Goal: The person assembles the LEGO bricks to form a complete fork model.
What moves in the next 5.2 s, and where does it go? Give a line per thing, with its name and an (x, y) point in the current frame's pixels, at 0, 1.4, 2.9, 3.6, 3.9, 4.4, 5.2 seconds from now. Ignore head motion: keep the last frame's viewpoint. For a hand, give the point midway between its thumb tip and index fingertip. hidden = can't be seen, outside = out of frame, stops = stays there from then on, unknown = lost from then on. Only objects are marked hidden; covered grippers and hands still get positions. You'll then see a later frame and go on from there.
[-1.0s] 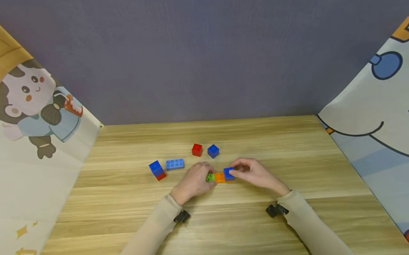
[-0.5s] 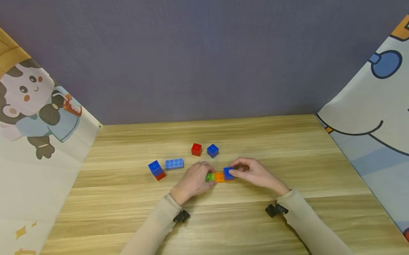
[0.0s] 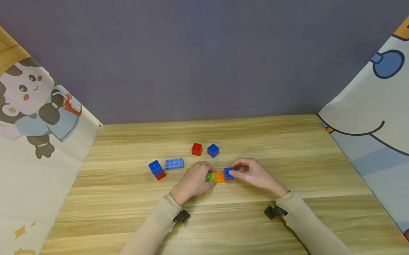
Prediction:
right hand: (232, 173) (230, 172) (228, 171) (226, 162) (224, 154) (217, 151) (215, 151)

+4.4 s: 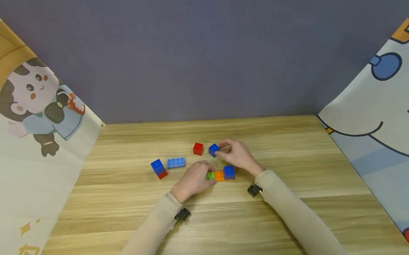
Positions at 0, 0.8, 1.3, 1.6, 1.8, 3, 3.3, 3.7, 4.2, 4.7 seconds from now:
dark blue square brick: (214, 150) (214, 151) (215, 151) (216, 152) (217, 154) (219, 167) (219, 168) (220, 170) (219, 172) (217, 173)
left hand: (218, 178) (218, 178) (218, 178) (218, 179) (218, 179) (217, 178) (217, 179) (217, 178) (210, 180) (210, 180)
right hand: (218, 150) (217, 151) (218, 151) (220, 152) (221, 153) (222, 167) (223, 168) (223, 170) (222, 172) (220, 174)

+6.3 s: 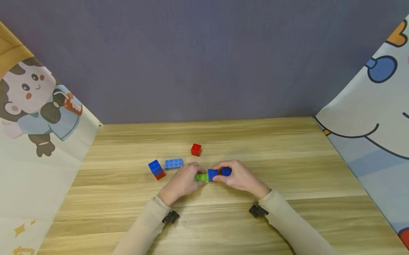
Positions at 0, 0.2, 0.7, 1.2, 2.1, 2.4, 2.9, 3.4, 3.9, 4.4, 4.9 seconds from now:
red square brick: (196, 149) (196, 149) (196, 149) (196, 150) (196, 150) (196, 151) (195, 152) (196, 158) (197, 165) (197, 171) (198, 173)
left hand: (207, 180) (208, 181) (204, 163) (201, 149) (200, 149) (200, 150) (199, 152) (200, 158) (201, 166) (202, 174) (203, 176)

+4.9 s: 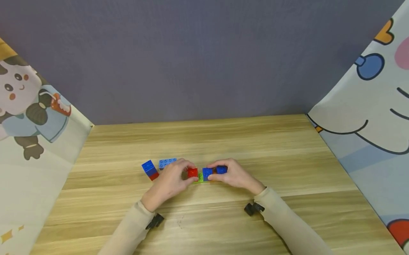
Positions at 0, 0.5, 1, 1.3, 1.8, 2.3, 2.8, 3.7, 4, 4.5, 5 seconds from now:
dark blue square brick: (222, 170) (222, 170) (222, 170) (222, 170) (222, 170) (222, 170) (222, 170) (223, 170) (227, 168) (234, 163) (239, 160)
dark blue square brick: (208, 174) (208, 175) (208, 174) (208, 174) (208, 174) (208, 174) (207, 174) (209, 174) (213, 170) (221, 165) (225, 161)
red square brick: (193, 174) (194, 175) (193, 174) (194, 174) (193, 174) (193, 174) (192, 174) (195, 174) (199, 171) (206, 163) (212, 158)
lime green flat brick: (200, 178) (200, 178) (200, 178) (200, 178) (200, 178) (200, 178) (200, 178) (202, 177) (207, 174) (214, 168) (219, 164)
orange flat brick: (215, 171) (215, 171) (215, 171) (215, 171) (215, 171) (215, 171) (215, 171) (216, 173) (220, 170) (227, 166) (232, 163)
left hand: (198, 176) (199, 178) (197, 178) (198, 178) (198, 177) (198, 177) (197, 177) (197, 174) (193, 171) (188, 167) (185, 166)
right hand: (208, 175) (208, 175) (208, 175) (208, 175) (208, 174) (208, 175) (208, 174) (210, 175) (214, 171) (222, 165) (227, 161)

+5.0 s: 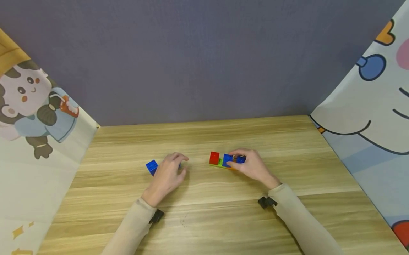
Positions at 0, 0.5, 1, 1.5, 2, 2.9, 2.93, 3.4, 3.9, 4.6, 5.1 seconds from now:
dark blue square brick: (241, 160) (247, 156) (253, 153) stops
dark blue square brick: (228, 161) (234, 156) (240, 153) stops
red square brick: (214, 158) (221, 152) (227, 148) stops
lime green flat brick: (220, 163) (227, 158) (233, 153) stops
orange flat brick: (234, 163) (240, 163) (245, 160) stops
light blue flat brick: (180, 166) (180, 164) (179, 163) (183, 164) (195, 163) (215, 167) (216, 167) (217, 169) (213, 168) (211, 168) (209, 168)
left hand: (188, 165) (182, 164) (179, 163) (181, 164) (192, 164) (216, 167) (216, 167) (218, 169) (209, 168) (205, 170) (205, 170)
right hand: (229, 161) (236, 156) (243, 152) stops

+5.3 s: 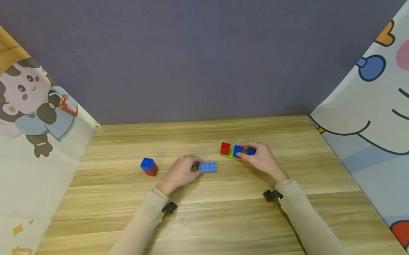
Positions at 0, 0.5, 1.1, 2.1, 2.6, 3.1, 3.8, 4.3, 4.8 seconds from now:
dark blue square brick: (251, 152) (245, 152) (236, 153) (226, 157) (223, 159) stops
dark blue square brick: (238, 152) (231, 152) (222, 155) (212, 159) (209, 161) stops
red square brick: (225, 148) (218, 148) (208, 153) (198, 159) (195, 161) stops
lime green flat brick: (231, 154) (224, 154) (214, 158) (204, 163) (202, 164) stops
orange flat brick: (243, 160) (237, 160) (228, 162) (219, 166) (216, 161) stops
left hand: (204, 169) (202, 168) (202, 168) (201, 168) (201, 169) (202, 168) (208, 162) stops
right hand: (240, 151) (234, 152) (224, 154) (213, 159) (211, 161) stops

